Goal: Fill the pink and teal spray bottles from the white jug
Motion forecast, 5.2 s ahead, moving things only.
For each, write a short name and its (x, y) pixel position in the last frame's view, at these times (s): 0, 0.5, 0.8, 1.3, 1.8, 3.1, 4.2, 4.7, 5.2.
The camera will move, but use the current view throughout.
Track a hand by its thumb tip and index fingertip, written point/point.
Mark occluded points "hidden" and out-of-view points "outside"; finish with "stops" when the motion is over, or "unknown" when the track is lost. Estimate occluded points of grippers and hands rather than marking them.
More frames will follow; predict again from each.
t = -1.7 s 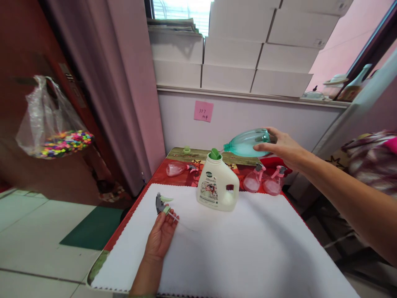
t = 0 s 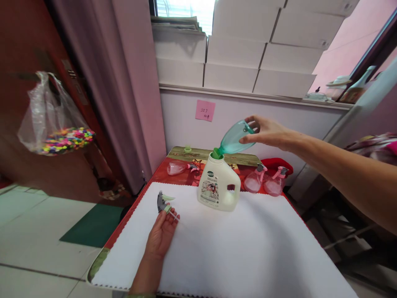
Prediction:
teal spray bottle: (238, 138) (228, 135) (228, 134) (230, 134) (250, 160) (245, 229) (244, 228) (242, 228) (244, 231)
grey and green spray head: (163, 202) (162, 202) (162, 202) (163, 201) (164, 202) (174, 176) (209, 189) (205, 192) (210, 191)
left hand: (166, 212)/(168, 205) (166, 212)/(167, 204) (166, 212)/(168, 204) (166, 212)/(168, 205) (166, 210)/(169, 201) (174, 185)/(178, 183) (216, 194)/(219, 192) (216, 196)/(218, 194) (222, 200)/(223, 196)
right hand: (239, 141)/(241, 124) (228, 136)/(228, 120) (227, 136)/(226, 120) (230, 136)/(229, 120) (261, 163)/(256, 159) (259, 240)/(251, 216) (237, 247)/(262, 221) (236, 245)/(259, 224) (238, 255)/(254, 219)

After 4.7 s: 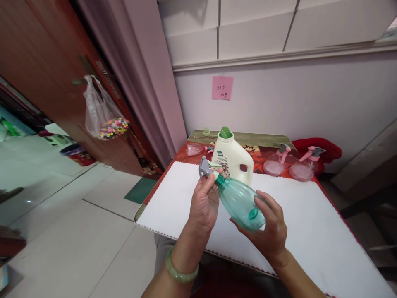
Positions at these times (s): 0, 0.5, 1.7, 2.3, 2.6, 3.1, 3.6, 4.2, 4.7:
teal spray bottle: (241, 203) (244, 206) (229, 211) (225, 206) (225, 197) (185, 178) (194, 158) stops
grey and green spray head: (206, 168) (210, 167) (205, 171) (202, 168) (211, 161) (196, 162) (210, 157) (208, 157) hidden
left hand: (215, 172)/(217, 170) (218, 175)/(221, 172) (209, 177)/(216, 173) (208, 175)/(213, 171) (227, 197)/(223, 180) (188, 186)/(180, 172) (195, 161)/(187, 150) (192, 148)/(184, 146) (174, 186)/(171, 186)
right hand: (235, 217)/(255, 200) (235, 224)/(256, 196) (245, 203)/(223, 211) (221, 230)/(238, 201) (223, 216)/(230, 195) (225, 210)/(227, 206) (222, 211)/(224, 210) (228, 204)/(228, 205) (266, 164)/(286, 160)

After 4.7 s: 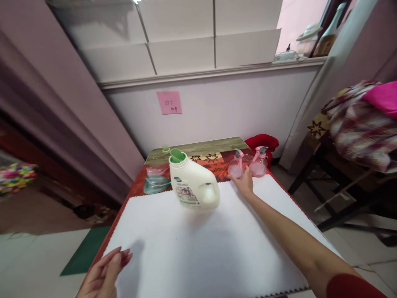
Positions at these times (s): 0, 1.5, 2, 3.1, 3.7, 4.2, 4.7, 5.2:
pink spray bottle: (236, 170) (200, 249) (201, 252) (226, 214) (217, 155) (210, 153) (207, 151) (206, 150)
grey and pink spray head: (239, 155) (143, 233) (134, 236) (93, 223) (143, 229) (144, 229) stops
left hand: (121, 253)/(119, 252) (153, 243)/(170, 234) (143, 242)/(164, 232) (89, 225)/(104, 212) (149, 232)/(150, 228) (150, 233)/(151, 228) stops
right hand: (230, 174)/(245, 165) (208, 237)/(181, 269) (213, 234)/(175, 282) (220, 242)/(234, 208) (212, 178)/(221, 146) (206, 173)/(212, 142) (208, 168)/(206, 139) (206, 168)/(205, 136)

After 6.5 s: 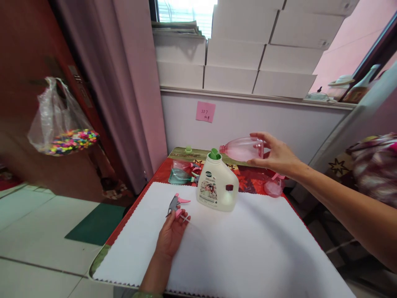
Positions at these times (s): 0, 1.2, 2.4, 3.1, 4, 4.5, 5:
pink spray bottle: (243, 149) (240, 148) (234, 144) (228, 139) (229, 138) (254, 187) (249, 232)
grey and pink spray head: (176, 204) (175, 204) (176, 204) (175, 205) (176, 205) (167, 197) (175, 188)
left hand: (175, 211)/(178, 208) (174, 211)/(178, 208) (175, 211)/(179, 209) (175, 211)/(179, 208) (175, 211)/(180, 207) (165, 202)/(169, 195) (173, 193)/(178, 189)
right hand: (250, 161)/(250, 136) (248, 159)/(244, 134) (241, 154)/(232, 130) (230, 145)/(227, 127) (228, 140)/(230, 127) (261, 188)/(258, 178) (259, 241)/(257, 220)

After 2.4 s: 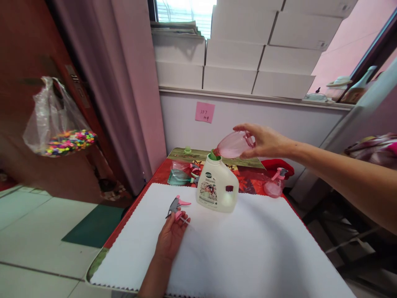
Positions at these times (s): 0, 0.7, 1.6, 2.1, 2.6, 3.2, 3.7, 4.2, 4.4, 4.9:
pink spray bottle: (234, 145) (228, 140) (230, 139) (255, 188) (249, 233) (240, 235) (241, 238) (240, 244) (241, 241) (239, 243)
grey and pink spray head: (176, 205) (175, 206) (176, 206) (166, 199) (174, 190) (199, 196) (195, 197) (206, 199) stops
left hand: (175, 213)/(178, 210) (175, 213)/(179, 210) (175, 212)/(179, 209) (165, 204)/(168, 196) (172, 195)/(178, 190) (201, 203)/(203, 200) (195, 200)/(202, 201) (207, 204)/(212, 204) (205, 203)/(211, 202) (210, 208)/(215, 209)
right hand: (241, 154)/(232, 131) (230, 146)/(227, 127) (228, 141)/(230, 128) (261, 189)/(258, 178) (260, 243)/(258, 221) (241, 259)/(251, 223) (237, 256)/(258, 226) (233, 265)/(254, 228) (234, 261)/(256, 226) (229, 260)/(256, 229)

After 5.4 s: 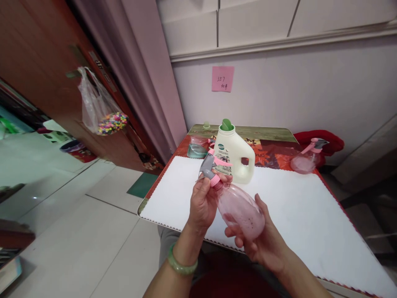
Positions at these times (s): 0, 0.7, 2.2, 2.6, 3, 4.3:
pink spray bottle: (241, 211) (233, 209) (228, 208) (225, 207) (213, 210) (188, 163)
grey and pink spray head: (210, 166) (203, 164) (204, 164) (199, 166) (190, 169) (203, 162)
left hand: (209, 176)/(219, 175) (205, 174)/(213, 178) (206, 175)/(213, 173) (199, 176)/(208, 176) (190, 178)/(198, 178) (186, 167)/(193, 159)
right hand: (252, 193)/(226, 218) (220, 230)/(245, 196) (242, 198)/(211, 225) (239, 199)/(213, 213) (236, 200)/(211, 210) (251, 198)/(247, 201)

